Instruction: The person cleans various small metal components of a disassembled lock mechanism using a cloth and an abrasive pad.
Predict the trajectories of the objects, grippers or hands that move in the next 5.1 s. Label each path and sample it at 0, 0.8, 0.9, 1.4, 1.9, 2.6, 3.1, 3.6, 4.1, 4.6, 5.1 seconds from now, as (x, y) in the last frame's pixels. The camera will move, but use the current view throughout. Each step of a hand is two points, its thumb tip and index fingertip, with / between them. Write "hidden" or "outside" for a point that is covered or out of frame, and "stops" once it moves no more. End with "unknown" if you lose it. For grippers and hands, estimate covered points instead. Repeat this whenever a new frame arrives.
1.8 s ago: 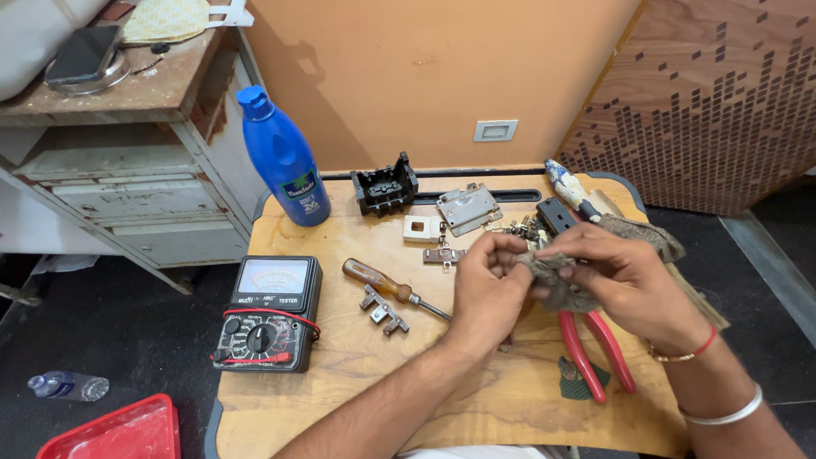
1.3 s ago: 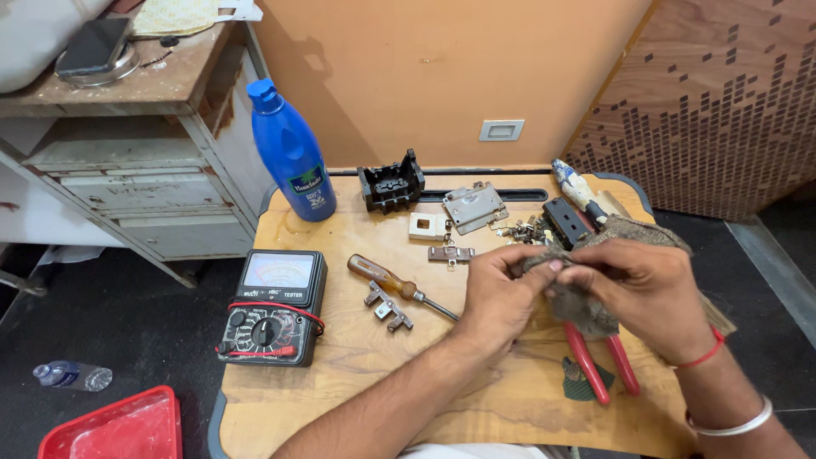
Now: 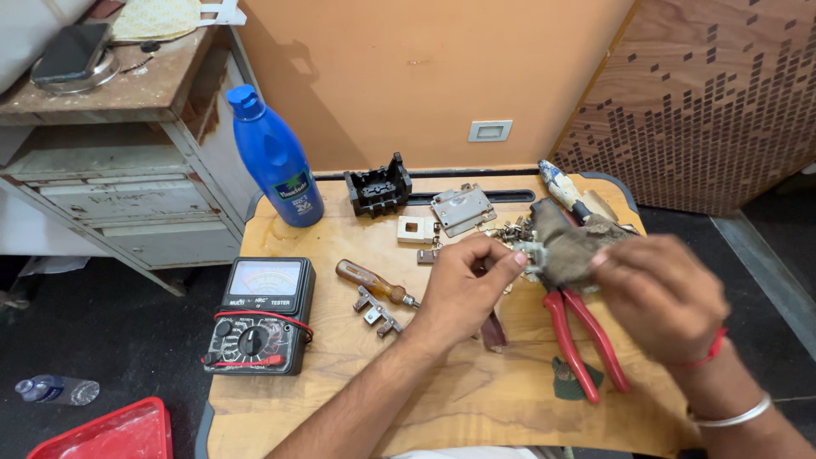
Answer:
grey-brown cloth rag: (576, 247) (582, 216) stops
small square metal frame piece: (530, 258) (467, 278) (465, 281) (468, 282) (475, 275) (483, 275) (482, 270) (493, 276) stops
maroon abrasive pad: (492, 330) (492, 320) (494, 318) (508, 285) (515, 277) (506, 280) (502, 272) (510, 256) (506, 258) (507, 258) (516, 253)
left hand: (525, 258)/(519, 271) (460, 284)/(455, 295) (459, 286)/(456, 298) (464, 288)/(462, 301) (475, 288)/(469, 302) (483, 286)/(480, 299) (479, 281)/(479, 295) (490, 284)/(489, 295) (489, 286)/(490, 295) (489, 282)/(490, 289) (493, 288)/(495, 294)
right hand: (599, 256)/(609, 262) (495, 312)/(516, 304) (491, 318)/(508, 309) (518, 283)/(506, 260) (513, 273)/(488, 258) (501, 275)/(502, 251) (508, 269)/(505, 246) (510, 267)/(506, 240) (506, 263)/(502, 241) (508, 258)/(488, 250) (515, 254)/(498, 246)

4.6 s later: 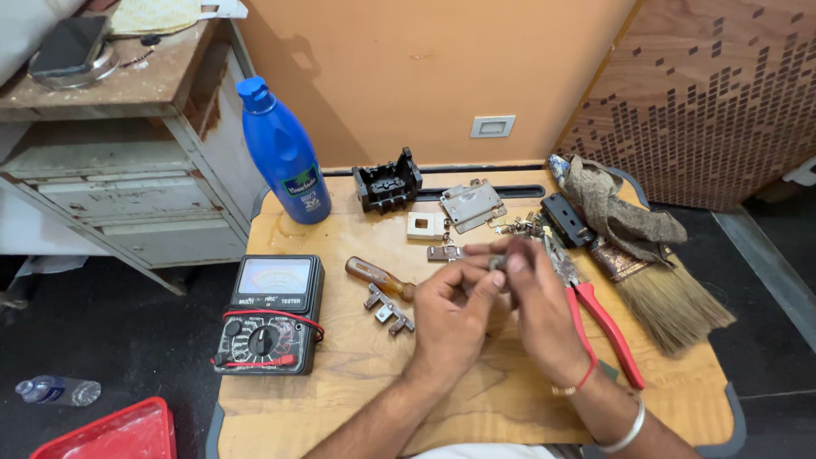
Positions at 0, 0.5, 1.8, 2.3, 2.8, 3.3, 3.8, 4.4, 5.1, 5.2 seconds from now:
small square metal frame piece: (498, 264) (503, 269) hidden hidden hidden (508, 285) (489, 280) (495, 281) (511, 284) (508, 289)
maroon abrasive pad: (520, 255) (528, 250) (515, 264) (519, 265) (507, 270) (555, 247) (506, 273) (513, 265) (519, 251) (525, 252)
left hand: (499, 280)/(501, 287) (505, 286)/(507, 292) (511, 304)/(503, 314) (514, 309)/(505, 321) (511, 312)/(499, 320) (497, 289)/(498, 299) (490, 288)/(486, 296) (494, 287)/(487, 299) (508, 299)/(505, 307) (501, 290)/(497, 297)
right hand: (520, 255)/(498, 247) (525, 251)/(507, 243) (504, 261)/(509, 267) (510, 263)/(505, 262) (499, 271)/(488, 265) (562, 237)/(542, 251) (503, 275)/(491, 274) (509, 273)/(503, 278) (520, 259)/(521, 280) (521, 262)/(513, 277)

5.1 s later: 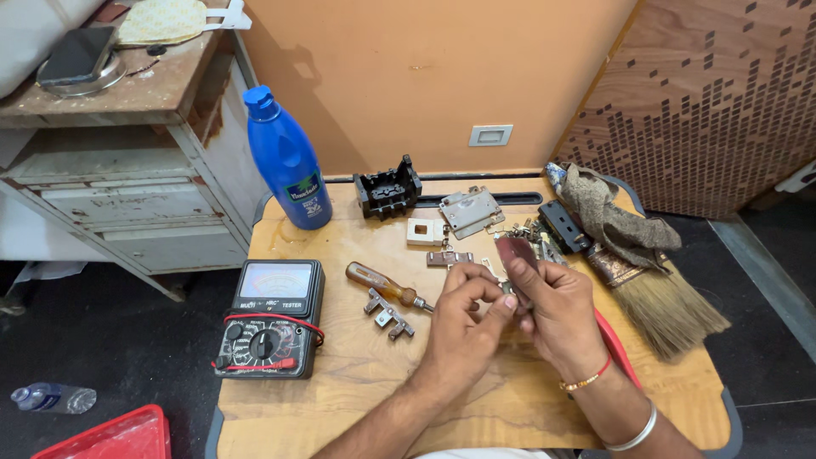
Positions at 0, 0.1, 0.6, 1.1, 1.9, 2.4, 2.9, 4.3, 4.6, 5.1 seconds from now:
small square metal frame piece: (509, 291) (506, 295) (493, 284) (479, 272) (485, 275) (494, 277) (507, 303) (494, 306) (483, 292) (484, 294)
maroon abrasive pad: (516, 259) (523, 260) (506, 271) (564, 258) (536, 258) (518, 276) (527, 265) (505, 276) (503, 284) (505, 286)
left hand: (506, 306)/(503, 313) (499, 296)/(495, 303) (497, 301)/(493, 307) (470, 279)/(469, 290) (476, 282)/(474, 292) (489, 294)/(486, 301) (496, 292)/(499, 311) (486, 290)/(482, 299) (473, 279)/(470, 285) (477, 281)/(475, 285)
right hand: (518, 266)/(518, 287) (519, 269)/(511, 284) (506, 275)/(507, 287) (561, 254)/(546, 263) (528, 271)/(526, 264) (505, 290)/(498, 281) (519, 277)/(511, 304) (506, 285)/(496, 285) (506, 295)/(492, 284) (508, 292)/(492, 282)

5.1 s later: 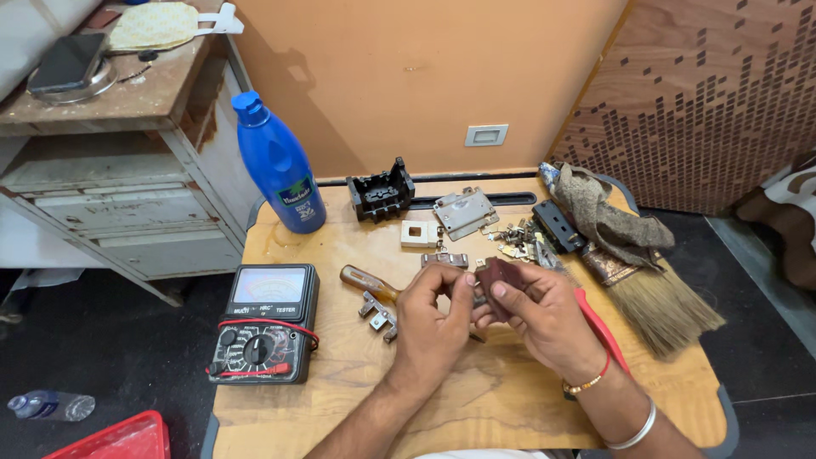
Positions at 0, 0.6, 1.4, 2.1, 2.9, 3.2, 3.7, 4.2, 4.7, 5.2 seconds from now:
small square metal frame piece: (478, 291) (472, 277) (482, 285) (497, 298) (507, 305) (488, 280) (484, 273) (491, 298) (502, 304) (513, 309)
maroon abrasive pad: (500, 282) (520, 262) (502, 274) (513, 264) (519, 259) (538, 248) (508, 266) (507, 259) (516, 259) (519, 259)
left hand: (471, 277)/(469, 281) (458, 270)/(459, 277) (476, 282)/(474, 288) (488, 296)/(483, 303) (495, 300)/(489, 302) (477, 283)/(477, 286) (473, 279)/(476, 285) (481, 288)/(483, 299) (489, 296)/(487, 304) (498, 304)/(493, 308)
right hand: (502, 288)/(487, 278) (523, 259)/(503, 253) (494, 285)/(488, 276) (502, 273)/(497, 288) (510, 268)/(507, 293) (535, 256)/(513, 282) (505, 274)/(489, 279) (500, 271)/(492, 295) (507, 268)/(501, 292) (508, 265)/(506, 291)

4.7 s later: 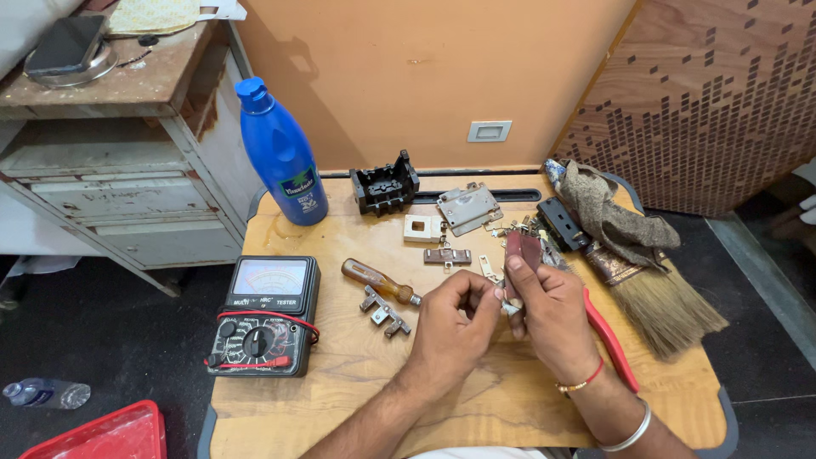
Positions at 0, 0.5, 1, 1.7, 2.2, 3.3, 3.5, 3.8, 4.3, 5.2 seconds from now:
small square metal frame piece: (509, 302) (520, 308) (497, 296) (480, 270) hidden hidden (509, 312) hidden hidden (488, 294)
maroon abrasive pad: (523, 256) (526, 256) (519, 275) (538, 259) (519, 265) (522, 265) (519, 268) (526, 268) (520, 267) (509, 284)
left hand: (496, 294)/(492, 302) (504, 302)/(499, 306) (490, 288)/(487, 293) (470, 273)/(468, 280) (503, 297)/(494, 307) (506, 301)/(495, 313) (501, 298)/(496, 312) (504, 299)/(496, 310) (503, 296)/(500, 313) (480, 282)/(481, 303)
right hand: (513, 266)/(506, 290) (515, 263)/(511, 289) (506, 282)/(503, 284) (540, 257)/(513, 262) (518, 271)/(511, 296) (516, 267)/(515, 304) (514, 275)/(510, 300) (513, 270)/(509, 302) (505, 276)/(502, 298) (503, 282)/(500, 301)

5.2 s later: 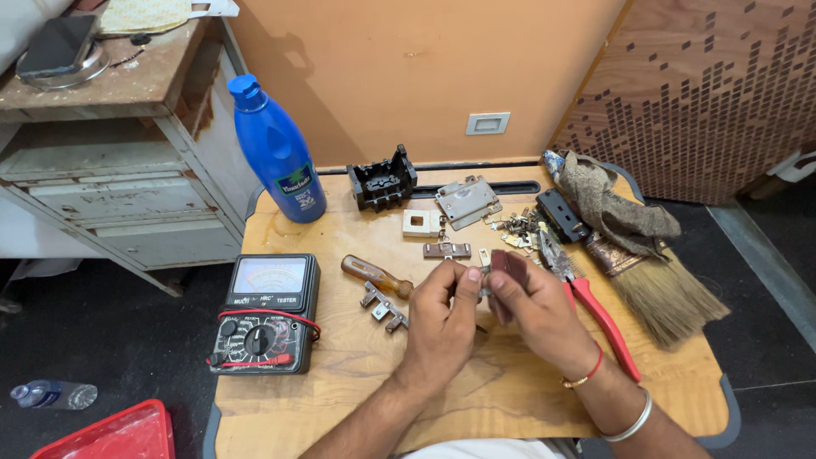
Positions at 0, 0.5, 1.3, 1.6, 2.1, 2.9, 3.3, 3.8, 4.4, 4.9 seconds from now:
small square metal frame piece: (485, 286) (498, 278) (498, 289) (495, 284) (493, 282) (490, 279) (503, 293) (492, 283) (507, 287) (499, 268)
maroon abrasive pad: (506, 275) (567, 242) (511, 263) (511, 260) (517, 261) (507, 265) (512, 255) (510, 264) (523, 254) (520, 258)
left hand: (477, 274)/(478, 295) (484, 279)/(479, 295) (493, 293)/(489, 300) (490, 290)/(493, 294) (499, 291)/(504, 295) (487, 283)/(492, 284) (496, 292)/(500, 295) (484, 282)/(489, 289) (500, 285)/(502, 292) (498, 272)/(503, 278)
right hand: (500, 274)/(498, 292) (584, 225)/(565, 272) (503, 261)/(504, 274) (504, 262)/(505, 277) (508, 264)/(509, 279) (501, 261)/(505, 280) (504, 259)/(510, 278) (502, 262)/(504, 280) (512, 252)/(515, 279) (511, 256)/(511, 274)

